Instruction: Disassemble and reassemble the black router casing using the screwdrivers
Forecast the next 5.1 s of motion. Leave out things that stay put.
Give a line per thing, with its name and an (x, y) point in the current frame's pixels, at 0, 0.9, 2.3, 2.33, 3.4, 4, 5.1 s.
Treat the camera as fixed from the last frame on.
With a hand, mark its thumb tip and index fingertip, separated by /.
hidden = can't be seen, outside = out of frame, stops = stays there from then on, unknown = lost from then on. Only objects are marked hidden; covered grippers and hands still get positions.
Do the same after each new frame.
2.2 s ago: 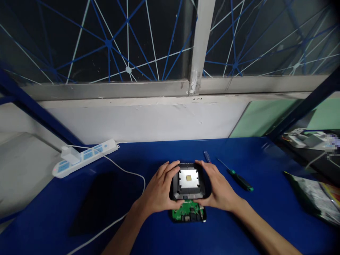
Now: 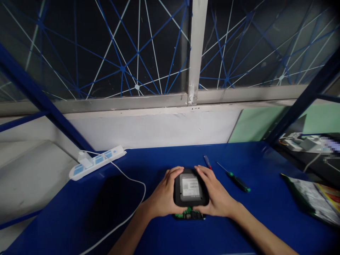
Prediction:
black router cover with white label: (191, 188) (190, 187) (190, 200) (190, 200) (190, 199) (190, 200) (190, 203)
small screwdriver with clear red handle: (208, 164) (208, 164) (208, 164) (208, 164) (208, 164) (208, 164) (194, 156)
left hand: (184, 208)/(182, 170) (180, 206)/(184, 174) (183, 233)/(185, 182) (183, 234)/(184, 183) (188, 225)/(185, 184) (187, 225)/(185, 189) (189, 231)/(186, 194)
right hand: (195, 209)/(197, 169) (196, 208)/(197, 169) (198, 231)/(192, 180) (198, 231)/(192, 180) (196, 225)/(191, 181) (196, 222)/(190, 178) (197, 154)/(201, 145)

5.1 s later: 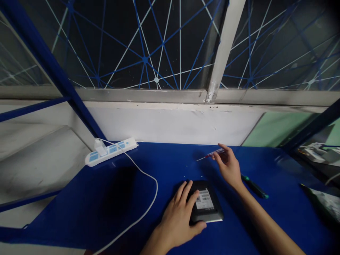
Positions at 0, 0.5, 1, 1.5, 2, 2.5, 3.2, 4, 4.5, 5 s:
small screwdriver with clear red handle: (211, 154) (197, 158) (200, 158) (221, 168) (222, 175) (221, 175) (223, 173) (225, 174) (220, 186) (219, 186)
left hand: (203, 229)/(200, 192) (204, 232)/(199, 193) (204, 230)/(199, 193) (199, 229)/(198, 193) (195, 225)/(198, 192) (193, 224)/(198, 193) (194, 224)/(198, 193) (194, 221)/(194, 188) stops
right hand: (215, 153)/(218, 145) (198, 155)/(200, 147) (202, 156)/(205, 148) (227, 163)/(229, 155) (229, 169)/(228, 161) (227, 171)/(227, 163) (231, 171)/(233, 165) (233, 170)/(235, 163) (226, 176)/(222, 167) (224, 177)/(220, 169)

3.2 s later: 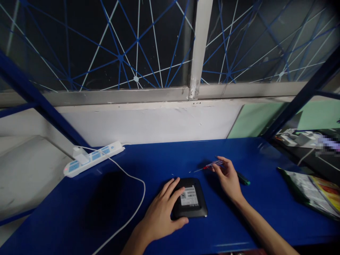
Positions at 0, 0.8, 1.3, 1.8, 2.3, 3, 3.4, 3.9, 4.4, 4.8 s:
small screwdriver with clear red handle: (209, 166) (210, 168) (206, 180) (205, 180) (208, 172) (179, 159) (179, 162) (192, 174) (191, 179) (190, 180)
left hand: (182, 221)/(185, 190) (183, 218)/(181, 185) (183, 216)/(180, 185) (183, 216)/(181, 184) (184, 217)/(180, 184) (188, 220)/(177, 185) (189, 220)/(177, 184) (187, 218)/(177, 182) stops
right hand: (215, 164)/(217, 158) (216, 163)/(219, 156) (210, 170)/(207, 162) (208, 171)/(206, 163) (212, 165)/(212, 158) (180, 154)/(182, 146) (180, 156)/(183, 148) (195, 166)/(196, 158) (195, 171)/(196, 162) (193, 174)/(194, 164)

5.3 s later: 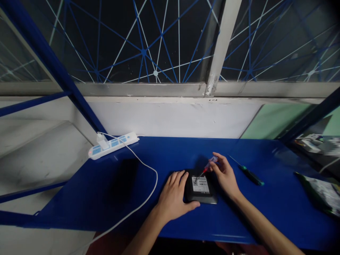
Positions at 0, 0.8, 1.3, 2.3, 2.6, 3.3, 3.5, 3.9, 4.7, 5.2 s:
small screwdriver with clear red handle: (207, 169) (216, 162) (217, 162) (217, 163) (217, 163) (217, 164) (217, 164) (216, 164) (217, 165) (217, 170)
left hand: (198, 206)/(189, 174) (194, 205)/(190, 174) (193, 203)/(190, 174) (194, 204)/(189, 174) (194, 204)/(189, 174) (195, 204)/(190, 174) (195, 204)/(190, 174) (195, 204)/(190, 174) (194, 207)/(191, 175) (194, 199)/(191, 170)
right hand: (212, 161)/(213, 154) (219, 160)/(223, 149) (222, 160)/(223, 149) (224, 157)/(222, 148) (226, 157)/(224, 147) (222, 158)/(224, 147) (223, 158)/(222, 150) (225, 157)/(225, 146) (221, 158)/(224, 150) (220, 160)/(220, 151)

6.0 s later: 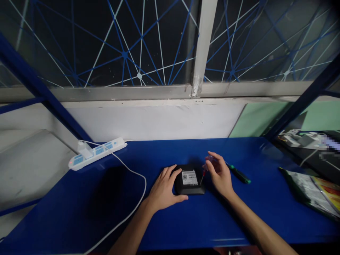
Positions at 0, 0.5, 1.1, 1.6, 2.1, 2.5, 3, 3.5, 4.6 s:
small screwdriver with clear red handle: (206, 169) (206, 169) (206, 170) (207, 170) (207, 170) (206, 170) (206, 170) (195, 172) (193, 173)
right hand: (208, 162)/(208, 153) (210, 161)/(208, 153) (214, 161)/(209, 152) (211, 161)/(208, 154) (211, 160)/(208, 153) (208, 161)/(209, 152) (207, 161)/(208, 153) (200, 167)/(202, 159) (200, 169)/(199, 156)

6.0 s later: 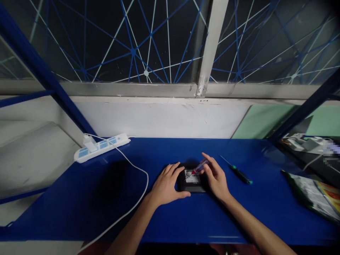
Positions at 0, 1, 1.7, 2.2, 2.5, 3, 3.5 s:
black router cover with white label: (192, 178) (192, 178) (192, 177) (192, 177) (192, 177) (193, 183) (198, 193)
small screwdriver with clear red handle: (196, 171) (196, 171) (201, 168) (210, 159) (208, 158) (210, 161) (214, 169)
left hand: (189, 196)/(184, 168) (189, 196)/(184, 169) (188, 196)/(184, 168) (188, 194)/(184, 167) (189, 194)/(184, 168) (189, 200)/(186, 172) (192, 209)/(189, 181)
right hand: (204, 165)/(202, 154) (201, 166)/(201, 155) (204, 161)/(206, 150) (214, 153)/(218, 146) (213, 155)/(215, 145) (212, 156)/(217, 144) (216, 162)/(221, 149)

